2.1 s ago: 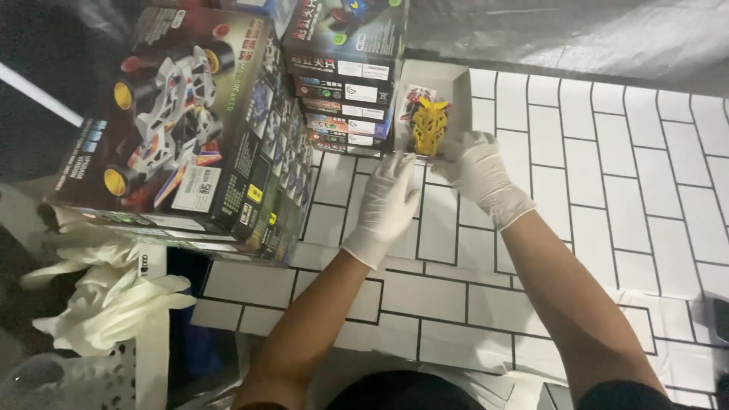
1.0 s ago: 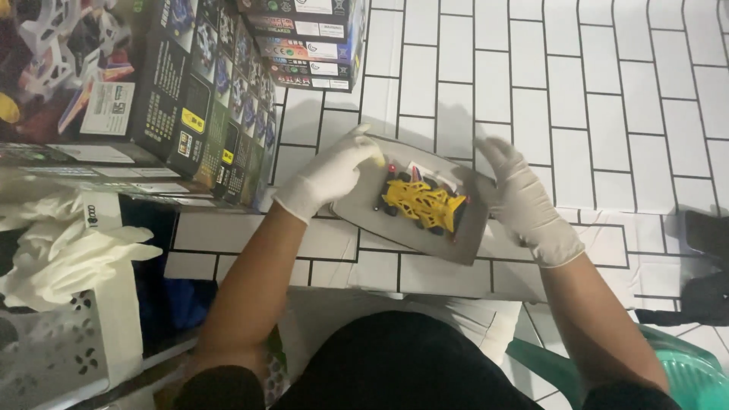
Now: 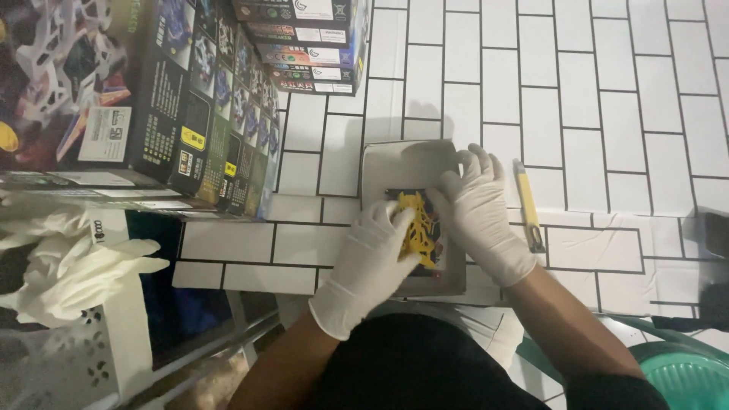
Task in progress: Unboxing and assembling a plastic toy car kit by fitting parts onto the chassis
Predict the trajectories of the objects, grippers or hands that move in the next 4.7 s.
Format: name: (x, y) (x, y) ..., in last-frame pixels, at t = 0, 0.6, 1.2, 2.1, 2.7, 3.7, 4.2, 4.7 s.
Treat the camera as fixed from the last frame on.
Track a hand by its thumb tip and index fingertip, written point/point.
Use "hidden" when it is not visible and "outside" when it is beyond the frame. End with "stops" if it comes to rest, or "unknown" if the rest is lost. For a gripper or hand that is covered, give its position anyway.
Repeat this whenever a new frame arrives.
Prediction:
yellow car body shell: (417, 229) (413, 228) (415, 226) (417, 234) (412, 194) (408, 187) (415, 194) (413, 196)
black car chassis: (415, 232) (411, 231) (413, 231) (414, 233) (409, 202) stops
left hand: (417, 253)/(414, 219) (415, 264)/(418, 235) (414, 268)/(422, 230) (411, 267)/(423, 227) (409, 248)/(418, 195) (406, 237)/(414, 182) (418, 236)/(423, 191) (416, 239)/(423, 197)
right hand: (434, 196)/(445, 189) (436, 193)/(440, 177) (427, 186)/(424, 174) (391, 181)/(389, 173) (445, 233)/(450, 227) (433, 239)/(427, 223) (401, 235)/(408, 229) (396, 234)/(407, 233)

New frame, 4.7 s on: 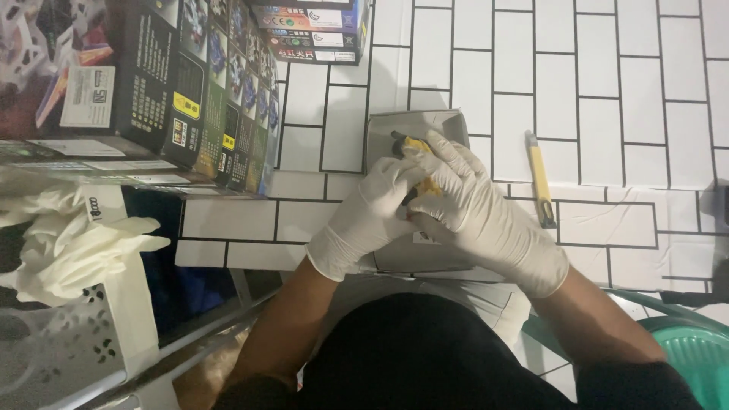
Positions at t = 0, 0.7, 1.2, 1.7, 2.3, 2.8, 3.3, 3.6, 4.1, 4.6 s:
yellow car body shell: (421, 169) (421, 166) (424, 165) (441, 166) (412, 163) (403, 169) (398, 169) (385, 159) (401, 184) (406, 197)
black car chassis: (413, 175) (413, 174) (417, 174) (432, 173) (407, 168) (398, 174) (395, 173) (381, 164) (398, 187) (399, 198)
left hand: (424, 214)/(432, 170) (433, 211)/(420, 175) (436, 220)/(421, 171) (425, 265)/(411, 161) (417, 139)/(413, 131) (407, 153)/(400, 140) (402, 156)/(399, 138) (387, 133)/(387, 133) (414, 166)/(401, 161) (433, 210)/(416, 178)
right hand: (405, 208)/(417, 207) (404, 213)/(412, 206) (447, 208)/(439, 180) (439, 213)/(444, 165) (441, 213)/(461, 197) (435, 200)/(443, 198) (439, 199)/(441, 202) (440, 215)/(450, 192) (423, 216)/(420, 202) (416, 245)/(425, 219)

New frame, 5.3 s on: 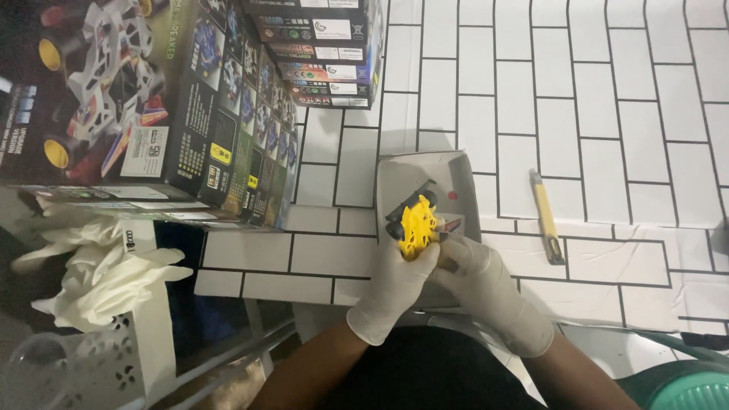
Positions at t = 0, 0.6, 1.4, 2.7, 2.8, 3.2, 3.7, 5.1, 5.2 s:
yellow car body shell: (419, 228) (417, 221) (418, 229) (395, 217) (406, 224) (412, 238) (441, 218) (441, 231) (441, 231)
black car chassis: (413, 228) (413, 221) (409, 225) (394, 222) (402, 224) (393, 221) (398, 232) (415, 259) (415, 259)
left hand: (446, 245)/(428, 221) (442, 234)/(426, 210) (439, 246)/(421, 209) (396, 208)/(403, 193) (415, 225)/(428, 212) (386, 199)/(404, 187) (376, 182)/(404, 192) (448, 238)/(443, 195) (459, 252)/(469, 220)
right hand: (425, 270)/(435, 263) (422, 265)/(432, 257) (405, 264)/(414, 248) (424, 265)/(434, 217) (403, 268)/(434, 209) (402, 274)/(422, 215) (441, 246)/(459, 195) (469, 233)/(458, 222) (458, 228)/(449, 219)

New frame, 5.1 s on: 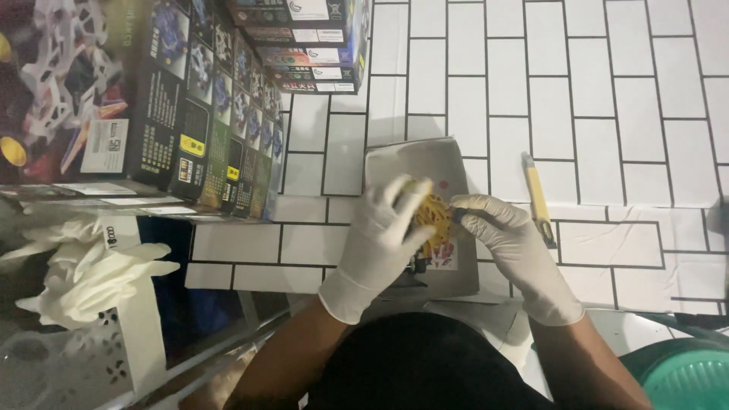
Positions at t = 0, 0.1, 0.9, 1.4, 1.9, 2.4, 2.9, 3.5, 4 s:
black rubber tire: (458, 214) (457, 210) (450, 180) (431, 158) stops
black rubber tire: hidden hidden hidden hidden (368, 219) (369, 217) (344, 220) (344, 184) (416, 202)
small black wheel hub: hidden hidden hidden hidden hidden hidden (344, 222) (342, 186) hidden
thin metal axle: hidden hidden hidden hidden hidden hidden (381, 220) (462, 206) hidden
left hand: (435, 224)/(429, 181) (448, 238)/(456, 206) (441, 201)/(448, 172) (389, 218)/(373, 190) (385, 229)/(372, 200) (386, 229)/(370, 210) (371, 232)/(364, 209) (367, 196)/(359, 172) (426, 215)/(429, 193)
right hand: (455, 219)/(444, 208) (444, 214)/(435, 205) (433, 192)/(432, 180) (423, 201)/(411, 175) (397, 226)/(390, 197) (400, 224)/(397, 201) (399, 219)/(404, 192) (470, 213)/(458, 206) (411, 203)/(411, 193)

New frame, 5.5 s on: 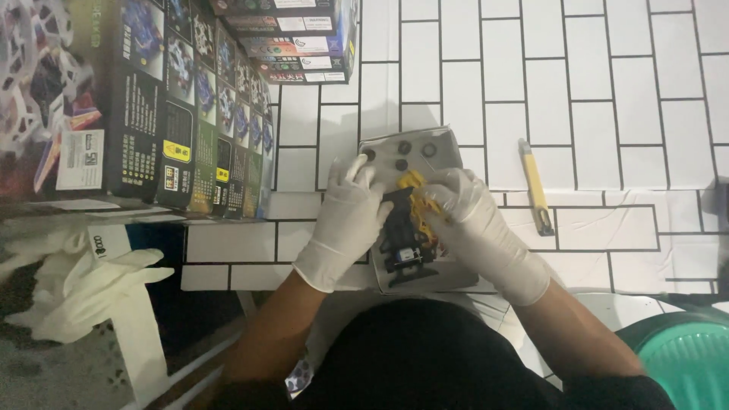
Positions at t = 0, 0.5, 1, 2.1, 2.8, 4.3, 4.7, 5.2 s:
black car chassis: (404, 233) (413, 215) (418, 225) (412, 233) (394, 222) (405, 217) (413, 209) (412, 207)
left hand: (392, 205)/(381, 194) (399, 197)/(389, 157) (424, 214)/(416, 189) (433, 221)/(428, 200) (406, 209)/(398, 185) (410, 203)/(394, 181) (417, 192)/(404, 172) (414, 185)/(400, 165)
right hand: (430, 206)/(422, 195) (413, 205)/(416, 187) (429, 200)/(428, 179) (415, 207)/(405, 200) (406, 197)/(406, 184) (409, 197)/(421, 197) (413, 197)/(423, 190) (418, 201)/(421, 193)

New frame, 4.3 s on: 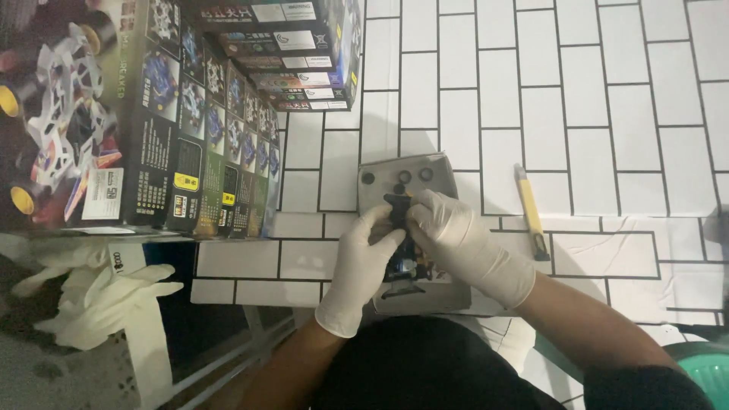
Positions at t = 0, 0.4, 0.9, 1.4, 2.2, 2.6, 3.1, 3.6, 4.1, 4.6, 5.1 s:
black car chassis: (400, 240) (407, 234) (406, 232) (393, 225) (379, 196) (396, 210) (380, 203) (380, 199) (388, 197) (393, 191) (385, 188)
metal axle with wheel: hidden hidden hidden hidden hidden hidden hidden (403, 226) (435, 224) (433, 209) (436, 203)
left hand: (404, 227)/(391, 206) (411, 217)/(400, 197) (409, 211)/(396, 191) (395, 208)/(384, 190) (387, 208)/(385, 184) (386, 211)/(398, 189) (374, 205)/(381, 188) (392, 209)/(383, 182) (413, 205)/(379, 181) (419, 202)/(397, 178) (409, 196)/(371, 175)
right hand: (406, 220)/(418, 220) (412, 219)/(422, 212) (416, 223)/(419, 215) (418, 209)/(415, 207) (381, 218)/(385, 214) (403, 214)/(396, 203) (409, 200)/(406, 190) (392, 232)/(396, 224) (452, 212)/(443, 221) (436, 216)/(425, 208) (471, 188)/(456, 184)

